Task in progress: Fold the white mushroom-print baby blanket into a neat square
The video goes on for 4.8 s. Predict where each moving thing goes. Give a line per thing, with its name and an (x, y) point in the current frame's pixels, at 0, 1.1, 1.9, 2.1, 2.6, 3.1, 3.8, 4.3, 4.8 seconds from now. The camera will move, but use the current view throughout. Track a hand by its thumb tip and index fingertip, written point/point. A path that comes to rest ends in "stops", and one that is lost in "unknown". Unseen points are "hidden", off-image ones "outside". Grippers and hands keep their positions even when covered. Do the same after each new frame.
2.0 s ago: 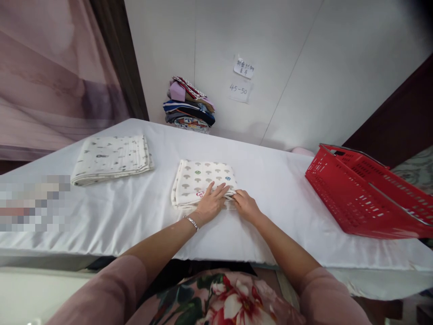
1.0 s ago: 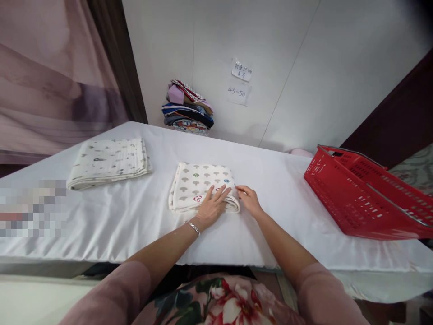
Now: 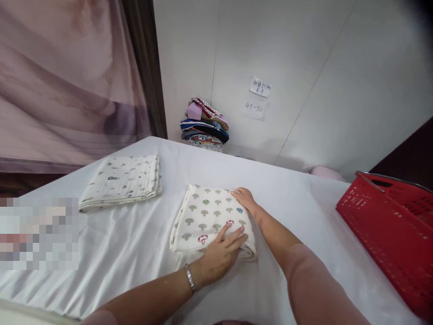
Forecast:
left hand: (239, 251)/(241, 249) (237, 258)/(237, 259) (237, 259)/(239, 259) (238, 261)/(238, 261) (238, 261)/(235, 263) (237, 259)/(236, 262) (235, 254)/(236, 254) (235, 257)/(237, 256) (232, 251)/(238, 246)
right hand: (232, 192)/(233, 195) (217, 194)/(222, 197) (194, 192)/(201, 192) (194, 190)/(203, 191) (192, 190)/(200, 190) (199, 197)/(199, 189) (251, 223)/(253, 216) (245, 221)/(249, 212) (245, 220)/(246, 214)

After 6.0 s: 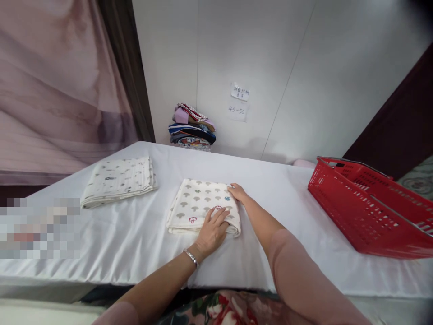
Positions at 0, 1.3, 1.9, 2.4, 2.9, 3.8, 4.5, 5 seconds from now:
left hand: (224, 229)/(227, 228) (225, 232)/(229, 232) (208, 231)/(210, 229) (185, 226)/(189, 227) (186, 228)/(189, 231) (163, 230)/(174, 224) (173, 218)/(168, 226) (171, 219)/(166, 227)
right hand: (228, 187)/(229, 186) (230, 183)/(229, 184) (221, 218)/(217, 210) (217, 235)/(209, 222) (214, 236)/(206, 221) (201, 231)/(197, 228) (194, 241)/(184, 228) (194, 214)/(186, 211)

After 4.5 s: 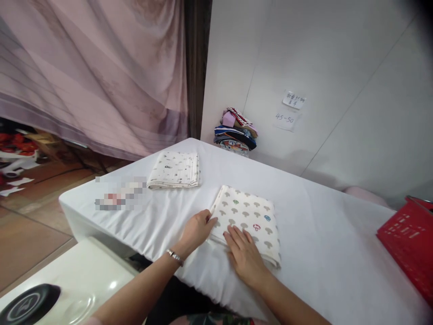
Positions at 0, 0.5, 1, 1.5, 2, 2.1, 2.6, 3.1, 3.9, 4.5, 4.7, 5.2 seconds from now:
left hand: (215, 219)/(209, 226) (212, 219)/(207, 225) (212, 219)/(207, 226) (210, 218)/(204, 227) (210, 218)/(205, 227) (210, 218)/(205, 227) (210, 217)/(204, 227) (207, 218)/(206, 221) (206, 218)/(206, 220) (224, 215)/(223, 203) (225, 214)/(224, 203) (229, 218)/(226, 205)
right hand: (231, 250)/(223, 233) (235, 222)/(227, 216) (226, 190)/(227, 187) (224, 188)/(225, 187) (224, 190)/(221, 187) (224, 194)/(219, 192) (222, 193)/(217, 194) (221, 193)/(221, 182) (214, 210)/(215, 197) (248, 215)/(248, 204) (265, 215)/(264, 206) (274, 229)/(282, 214)

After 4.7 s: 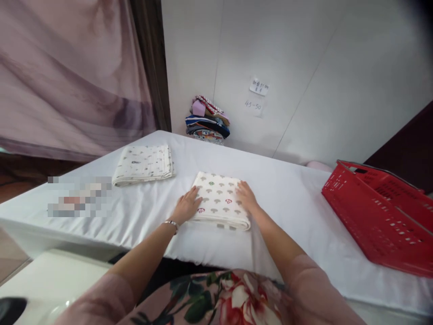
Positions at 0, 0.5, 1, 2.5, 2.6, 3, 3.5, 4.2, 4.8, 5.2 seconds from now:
white mushroom-print baby blanket: (220, 198) (223, 198) (223, 197) (220, 202) (219, 201) (221, 198) (229, 157) (226, 192) (226, 191) (223, 195)
left hand: (200, 199)/(200, 189) (204, 201)/(202, 191) (211, 201)/(207, 189) (203, 180)/(195, 174) (202, 180)/(196, 174) (198, 183)/(203, 176) (200, 152)/(198, 141) (193, 212)/(206, 202) (201, 207)/(207, 206) (198, 214)/(204, 214)
right hand: (237, 193)/(236, 187) (244, 203)/(251, 190) (248, 208)/(249, 197) (239, 179)/(245, 177) unknown

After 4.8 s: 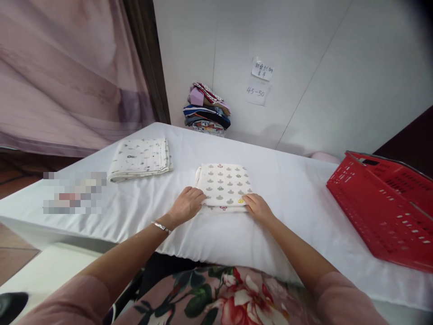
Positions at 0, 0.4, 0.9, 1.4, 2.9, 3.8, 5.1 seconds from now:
left hand: (198, 203)/(205, 202) (195, 210)/(202, 209) (198, 191)/(197, 190) (202, 185)/(200, 183) (201, 170)/(199, 165) (205, 168)/(204, 164) (200, 202)/(195, 207)
right hand: (249, 205)/(241, 199) (248, 208)/(240, 202) (232, 195)/(227, 186) (216, 183)/(213, 179) (203, 179)/(202, 172) (199, 187)/(196, 180) (203, 166)/(201, 166)

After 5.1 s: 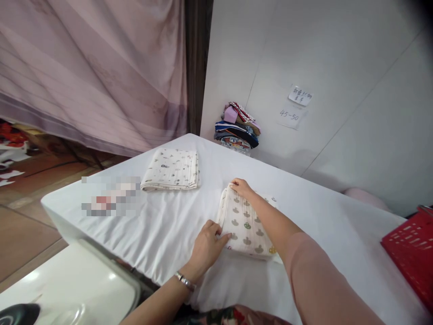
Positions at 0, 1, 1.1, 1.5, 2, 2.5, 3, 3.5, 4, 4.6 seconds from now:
left hand: (228, 234)/(221, 238) (221, 237)/(215, 244) (220, 238)/(216, 239) (219, 239)/(217, 240) (219, 239)/(217, 239) (218, 239)/(217, 243) (218, 237)/(217, 242) (217, 237)/(217, 242) (216, 236)/(217, 241) (222, 208)/(222, 209)
right hand: (231, 186)/(230, 186) (233, 186)/(231, 186) (235, 189)/(233, 189) (232, 189)/(229, 189) (230, 191)/(228, 189) (229, 188)/(227, 187) (229, 188)/(229, 189) (227, 193)/(227, 190) (220, 213)/(224, 200) (216, 247)/(219, 223)

